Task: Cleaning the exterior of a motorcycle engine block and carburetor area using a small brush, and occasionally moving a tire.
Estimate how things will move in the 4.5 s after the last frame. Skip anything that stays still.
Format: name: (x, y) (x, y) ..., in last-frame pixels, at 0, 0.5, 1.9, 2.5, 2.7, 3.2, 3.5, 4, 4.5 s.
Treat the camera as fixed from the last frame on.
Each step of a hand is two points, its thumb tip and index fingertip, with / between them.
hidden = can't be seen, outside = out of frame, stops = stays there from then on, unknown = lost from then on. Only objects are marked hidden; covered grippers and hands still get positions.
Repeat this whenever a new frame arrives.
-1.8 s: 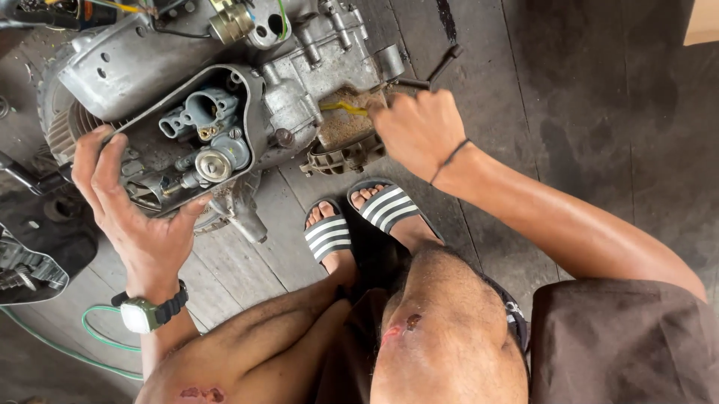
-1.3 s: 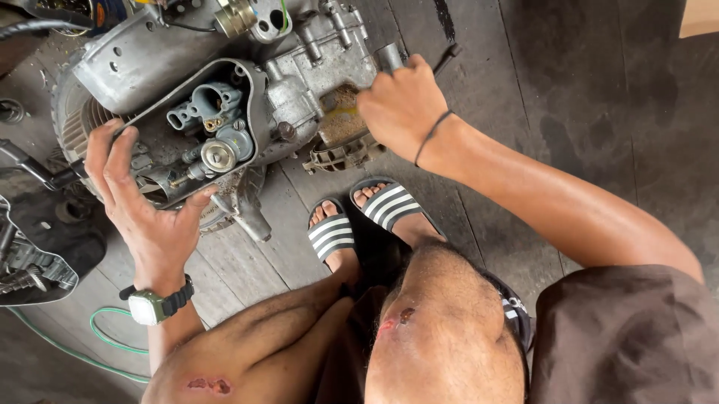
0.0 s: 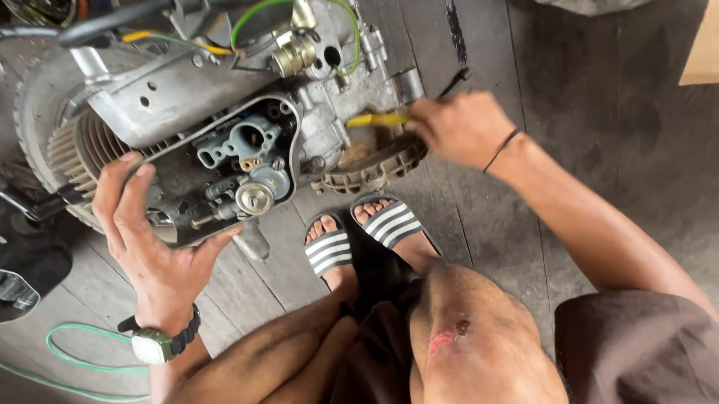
small yellow-handled brush: (384, 119) (417, 100) (422, 102) (416, 117) (413, 111) (413, 116) (406, 107) (410, 119) (406, 108)
left hand: (237, 225)/(144, 164) (237, 226)/(149, 165) (247, 219)/(155, 168) stops
right hand: (414, 118)/(430, 124) (441, 100)/(441, 99) (450, 79)/(435, 84) (422, 113)/(438, 102) (423, 104)/(445, 102) (423, 115)/(437, 107) (421, 101)/(439, 97) (416, 113)/(432, 96) (421, 107)/(436, 95)

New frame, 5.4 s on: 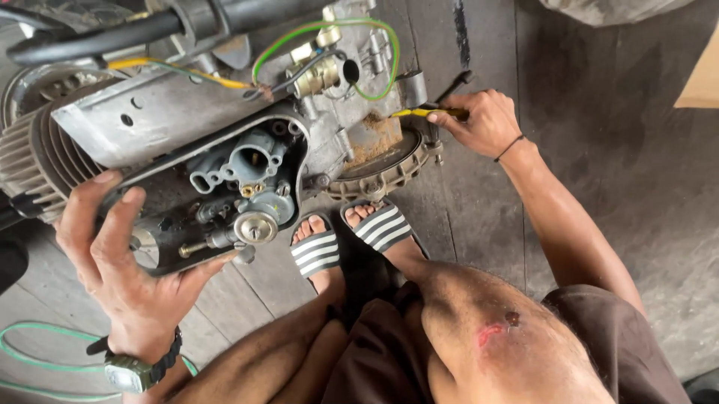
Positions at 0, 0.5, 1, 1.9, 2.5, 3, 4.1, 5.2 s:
small yellow-handled brush: (420, 112) (419, 119) (417, 134) (410, 124) (420, 114) (440, 80) (424, 77) (412, 116)
left hand: (239, 253)/(137, 196) (237, 253)/(136, 198) (238, 252)/(137, 196) (238, 255)/(137, 199) (236, 257)/(135, 199) (231, 262)/(128, 200) (230, 266)/(136, 207) (222, 263)/(125, 196)
right hand: (431, 118)/(445, 118) (433, 115)/(434, 105) (437, 123)/(437, 119) (425, 120)/(430, 119) (429, 109)/(436, 108) (419, 107)/(436, 106) (410, 113)/(422, 118) (434, 115)/(444, 117)

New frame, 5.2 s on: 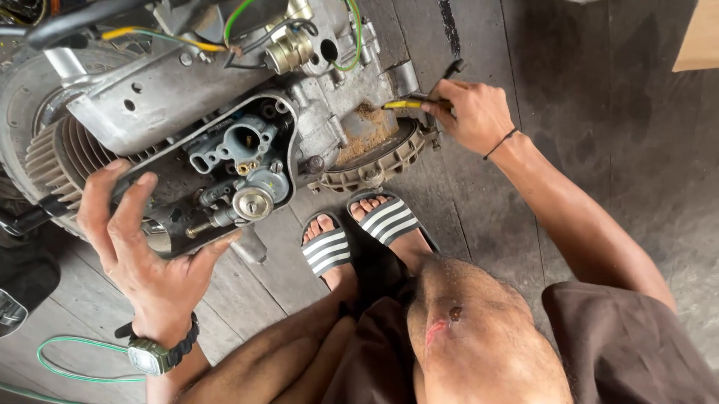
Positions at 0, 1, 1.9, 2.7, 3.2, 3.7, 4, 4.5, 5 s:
small yellow-handled brush: (404, 104) (397, 99) (376, 110) (361, 142) (378, 140) (393, 127) (425, 106) (423, 124) (420, 140)
motorcycle engine block with carburetor: (236, 112) (225, 110) (212, 122) (182, 147) (188, 129) (192, 118) (213, 119) (217, 119) (209, 118)
left hand: (233, 235)/(145, 177) (226, 237)/(137, 174) (225, 242)/(134, 179) (216, 248)/(125, 186) (211, 238)/(137, 173) (207, 231)/(143, 172) (220, 236)/(154, 173) (217, 225)/(158, 171) (211, 231)/(153, 169)
right hand: (425, 101)/(436, 102) (440, 125)/(414, 94) (405, 105)/(410, 112) (383, 131)/(388, 128) (386, 129)/(394, 120) (392, 124)/(403, 117) (431, 102)/(439, 93) (410, 109)/(408, 108) (400, 125)/(415, 119)

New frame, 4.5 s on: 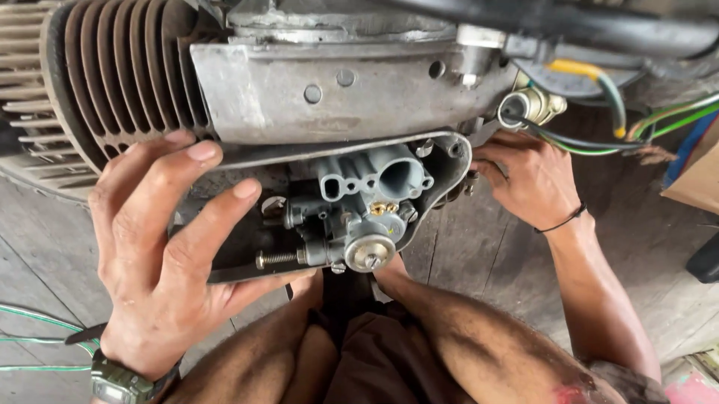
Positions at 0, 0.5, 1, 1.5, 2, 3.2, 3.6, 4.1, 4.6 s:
small yellow-handled brush: (478, 177) (467, 191) (450, 173) (424, 179) (412, 179) (417, 179) (410, 174) (423, 180) (402, 185)
motorcycle engine block with carburetor: (354, 140) (357, 143) (338, 161) (322, 205) (320, 209) (300, 247) (323, 230) (342, 187) (339, 226)
left hand: (308, 275)/(247, 181) (306, 287)/(249, 181) (300, 299)/(245, 188) (309, 313)/(239, 211) (304, 291)/(235, 227) (303, 301)/(228, 249) (309, 300)/(230, 234) (305, 282)/(239, 217) (309, 307)/(235, 242)
right hand: (476, 160)/(473, 158) (454, 168)/(470, 168) (451, 174)/(456, 164) (431, 183)/(440, 172) (442, 179)/(446, 169) (433, 188)/(438, 174) (429, 184)/(436, 168) (439, 183)/(444, 173) (424, 191)/(430, 179)

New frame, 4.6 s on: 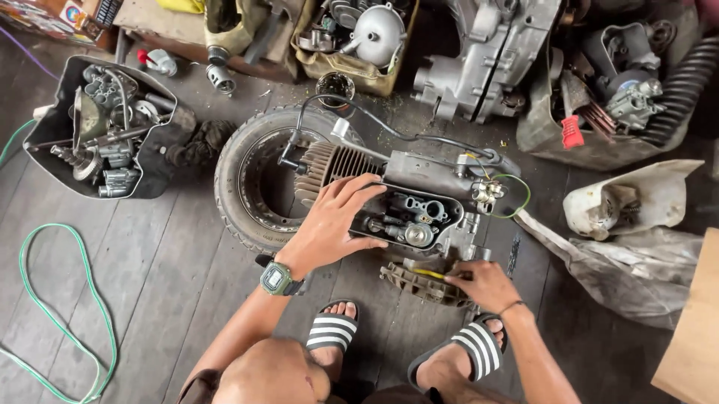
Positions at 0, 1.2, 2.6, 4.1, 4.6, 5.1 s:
small yellow-handled brush: (433, 274) (453, 278) (446, 280) (448, 276) (446, 272) (444, 279)
motorcycle engine block with carburetor: (418, 195) (420, 197) (421, 202) (408, 211) stops
green-handled brush: hidden hidden hidden (390, 67) (393, 57) (416, 36)
left hand: (386, 244)/(386, 187) (384, 245)/(386, 187) (386, 243)/(385, 187) (396, 63)/(393, 47) (399, 48)/(392, 39) (373, 24)/(362, 16)
right hand: (446, 278)/(451, 279) (456, 282)/(466, 282) (455, 279)/(462, 279) (455, 275)/(458, 278) (455, 271)/(457, 277) (459, 277)/(466, 281)

